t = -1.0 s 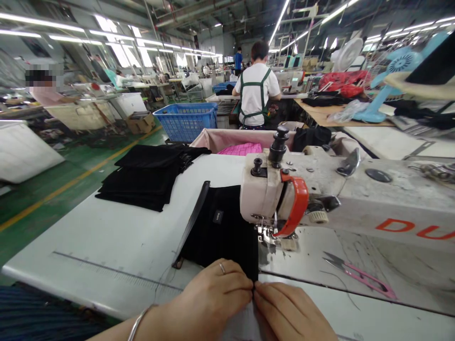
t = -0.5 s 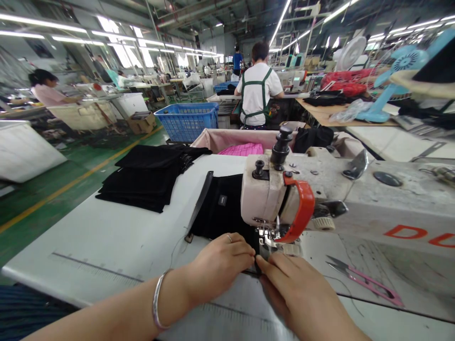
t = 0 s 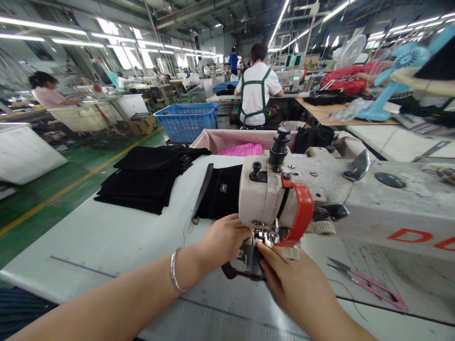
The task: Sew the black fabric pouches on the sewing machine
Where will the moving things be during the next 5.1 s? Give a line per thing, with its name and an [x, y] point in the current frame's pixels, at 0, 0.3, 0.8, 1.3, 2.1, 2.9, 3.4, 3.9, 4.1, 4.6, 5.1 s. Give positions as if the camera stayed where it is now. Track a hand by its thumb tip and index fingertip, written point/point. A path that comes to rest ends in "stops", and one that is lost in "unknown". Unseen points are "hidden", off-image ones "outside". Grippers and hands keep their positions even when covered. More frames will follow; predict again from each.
black zippered fabric pouch: [222, 196] [221, 194] [218, 195] [205, 299] [205, 277] [212, 230] [217, 215] [219, 214] [216, 221] [217, 216] [218, 212]
left hand: [250, 235]/[253, 243] [247, 233]/[255, 238] [243, 232]/[247, 234] [239, 268]/[259, 254] outside/[265, 308] [253, 270]/[262, 259] [247, 253]/[253, 248] [248, 249]/[253, 251] [251, 255]/[258, 256] [254, 245]/[257, 246] [251, 238]/[255, 240]
right hand: [267, 260]/[258, 245] [272, 259]/[262, 254] [283, 257]/[278, 255] [275, 268]/[262, 263] [273, 293]/[261, 298] [277, 270]/[256, 255] [280, 247]/[277, 248] [272, 259]/[270, 261] [269, 263]/[259, 254] [272, 256]/[262, 253] [275, 252]/[260, 242]

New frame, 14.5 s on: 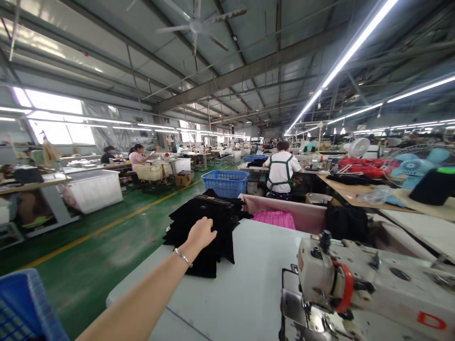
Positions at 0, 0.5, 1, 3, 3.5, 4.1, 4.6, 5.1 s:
black zippered fabric pouch: hidden [222, 212] outside outside outside [275, 336] stops
left hand: [216, 227]/[214, 222] [246, 235]/[243, 239] outside/[263, 321] outside outside [306, 297]/[309, 298] [309, 329]/[321, 323] [310, 327]/[321, 324]

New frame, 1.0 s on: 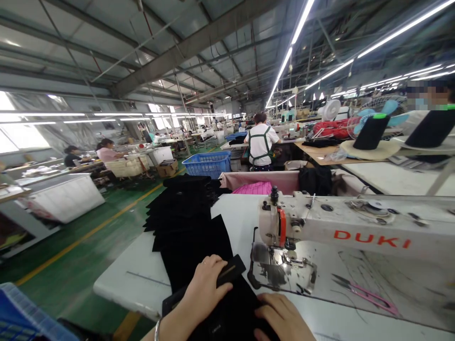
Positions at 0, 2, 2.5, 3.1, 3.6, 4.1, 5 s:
black zippered fabric pouch: [217, 298] [260, 318] [221, 321] [240, 276] [240, 278] [239, 278] [239, 270]
left hand: [228, 286]/[231, 269] [249, 308]/[254, 310] [250, 292]/[249, 299] [267, 244]/[270, 244] [267, 265]/[276, 259] [267, 264]/[276, 259] [209, 258]/[227, 242]

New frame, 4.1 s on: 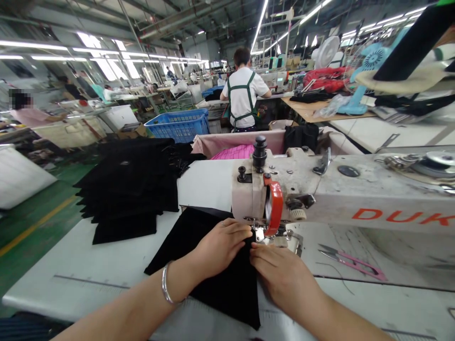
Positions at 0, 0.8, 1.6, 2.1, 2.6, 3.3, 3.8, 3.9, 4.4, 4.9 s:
black zippered fabric pouch: [210, 263] [206, 259] [208, 265] [208, 260] [208, 252] [212, 241] [211, 241] [211, 241] [212, 219] [209, 206]
left hand: [245, 241]/[256, 235] [146, 267]/[166, 249] [227, 276]/[241, 269] [240, 301]/[257, 295] [251, 293]/[266, 279] [248, 294]/[262, 292] [253, 297]/[263, 300] [252, 297]/[262, 299] [248, 261]/[257, 262] [250, 228]/[252, 234]
right hand: [262, 262]/[247, 262] [274, 309]/[252, 307] [270, 305]/[278, 302] [269, 329]/[260, 329] [266, 309]/[257, 318] [269, 309]/[257, 308] [270, 307]/[259, 310] [271, 306]/[259, 308] [265, 277]/[256, 268] [264, 255]/[257, 239]

